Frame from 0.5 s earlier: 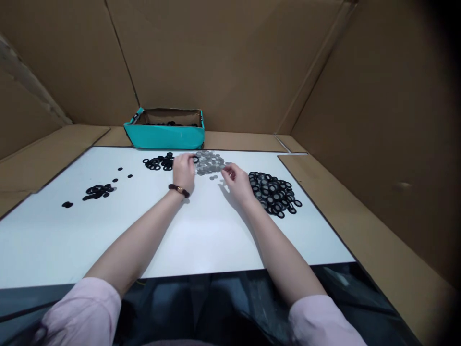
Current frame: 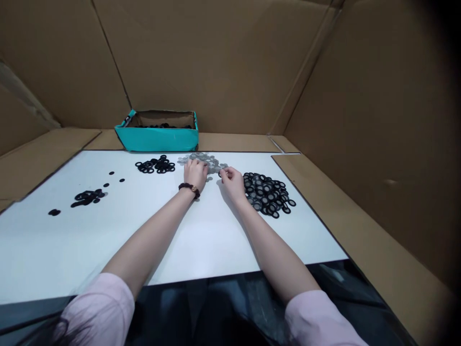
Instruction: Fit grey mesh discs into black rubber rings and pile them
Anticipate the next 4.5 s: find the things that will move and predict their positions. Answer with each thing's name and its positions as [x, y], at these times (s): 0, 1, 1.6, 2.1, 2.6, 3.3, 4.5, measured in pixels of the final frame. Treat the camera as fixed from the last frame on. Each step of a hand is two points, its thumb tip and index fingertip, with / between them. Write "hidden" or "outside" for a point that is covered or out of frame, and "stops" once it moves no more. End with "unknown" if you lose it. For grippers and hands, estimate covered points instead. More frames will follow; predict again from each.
black rubber ring: [220, 174] [220, 175] [211, 177] [212, 181] [209, 179] [210, 185] [208, 185]
grey mesh disc: hidden [200, 160] [209, 176] [211, 180] [209, 178] [210, 184] [208, 184]
left hand: [206, 167]/[207, 167] [198, 162]/[202, 162] [208, 181]/[210, 177] [210, 180]/[210, 184] [207, 179]/[207, 182] [209, 184]/[207, 188] [211, 185]/[204, 189]
right hand: [221, 170]/[221, 175] [220, 173]/[218, 178] [209, 177]/[212, 182] [215, 182]/[215, 187] [209, 178]/[210, 184] [209, 185]/[213, 189] [208, 178]/[212, 189]

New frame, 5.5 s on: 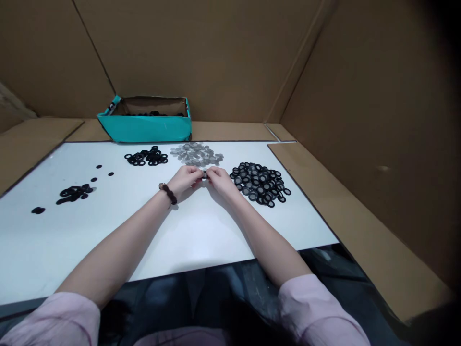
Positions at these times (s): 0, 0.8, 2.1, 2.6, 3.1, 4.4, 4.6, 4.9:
right hand: [206, 172]/[209, 179] [206, 167]/[210, 176] [208, 171]/[206, 168] [206, 177]/[204, 175] [207, 174]/[203, 171] [206, 174]/[202, 168] [208, 173]/[203, 171] [206, 176]/[202, 172]

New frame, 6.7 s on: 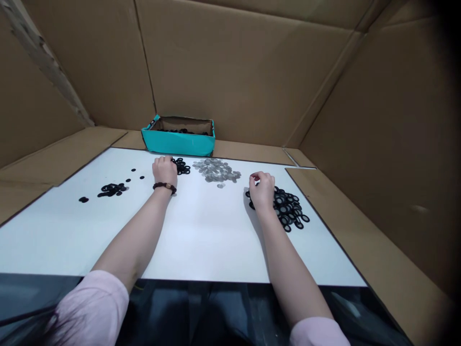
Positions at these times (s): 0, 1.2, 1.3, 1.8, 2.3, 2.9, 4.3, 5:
grey mesh disc: hidden hidden hidden [222, 171] [232, 182] [232, 185] [231, 184] [230, 187]
left hand: [172, 162]/[175, 160] [213, 170]/[215, 172] [213, 170]/[215, 172] [218, 173]/[222, 173] [229, 184]/[232, 184] [231, 186]/[230, 190] [233, 184]/[227, 188] [231, 189]/[226, 192]
right hand: [253, 178]/[250, 179] [232, 179]/[234, 185] [232, 179]/[234, 185] [230, 182]/[234, 185] unknown

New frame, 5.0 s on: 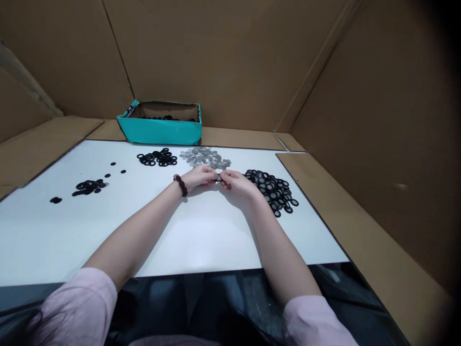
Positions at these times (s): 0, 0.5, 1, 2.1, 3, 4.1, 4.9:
black rubber ring: hidden hidden hidden hidden [166, 150] [224, 169] [221, 171]
left hand: [219, 179]/[215, 182] [218, 177]/[215, 180] [217, 172]/[215, 175] [219, 183]/[216, 185] [172, 159]/[175, 159] [207, 168]/[208, 170] [210, 166]/[216, 164]
right hand: [215, 172]/[223, 181] [218, 172]/[225, 181] [218, 172]/[220, 168] [221, 179]/[217, 176] [247, 168]/[242, 168] [224, 168]/[224, 173] [219, 169]/[223, 175]

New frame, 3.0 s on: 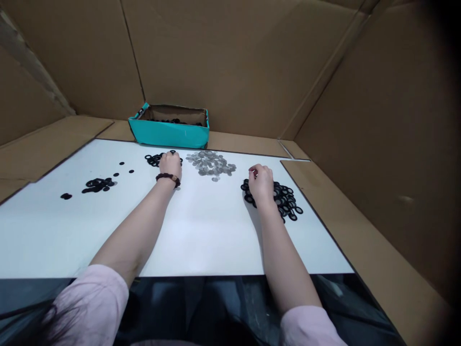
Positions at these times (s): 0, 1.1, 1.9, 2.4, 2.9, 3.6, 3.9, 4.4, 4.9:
black rubber ring: [173, 152] [230, 173] [227, 175] [229, 178] [228, 177] [229, 176] [227, 181] stops
grey mesh disc: hidden hidden [223, 169] [227, 176] [228, 176] [229, 176] [228, 180] stops
left hand: [178, 161]/[182, 161] [212, 171]/[213, 173] [216, 170]/[221, 168] [225, 179]/[226, 180] [224, 178]/[226, 182] [224, 173]/[223, 178] [227, 181]/[226, 184] [224, 181]/[220, 186] [228, 185]/[220, 188]
right hand: [252, 173]/[247, 173] [230, 172]/[230, 177] [225, 173]/[228, 179] [227, 182]/[229, 184] [231, 178]/[230, 180] [226, 174]/[230, 180] [225, 177]/[230, 187] [226, 180]/[230, 187] [224, 176]/[230, 188]

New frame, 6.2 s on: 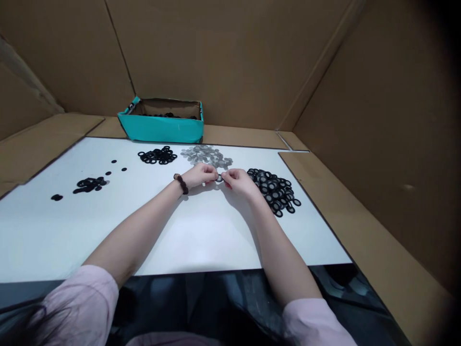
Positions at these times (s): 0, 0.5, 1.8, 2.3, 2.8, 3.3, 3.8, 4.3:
black rubber ring: [220, 178] [219, 175] [221, 171] [221, 168] stops
grey mesh disc: [220, 177] [219, 174] [221, 170] stops
right hand: [220, 174]/[226, 182] [221, 174]/[219, 173] [224, 172]/[222, 169] [222, 167]/[223, 167] [222, 165]/[224, 167] [224, 166]/[226, 168] [223, 168]/[222, 167] [222, 170]/[223, 167]

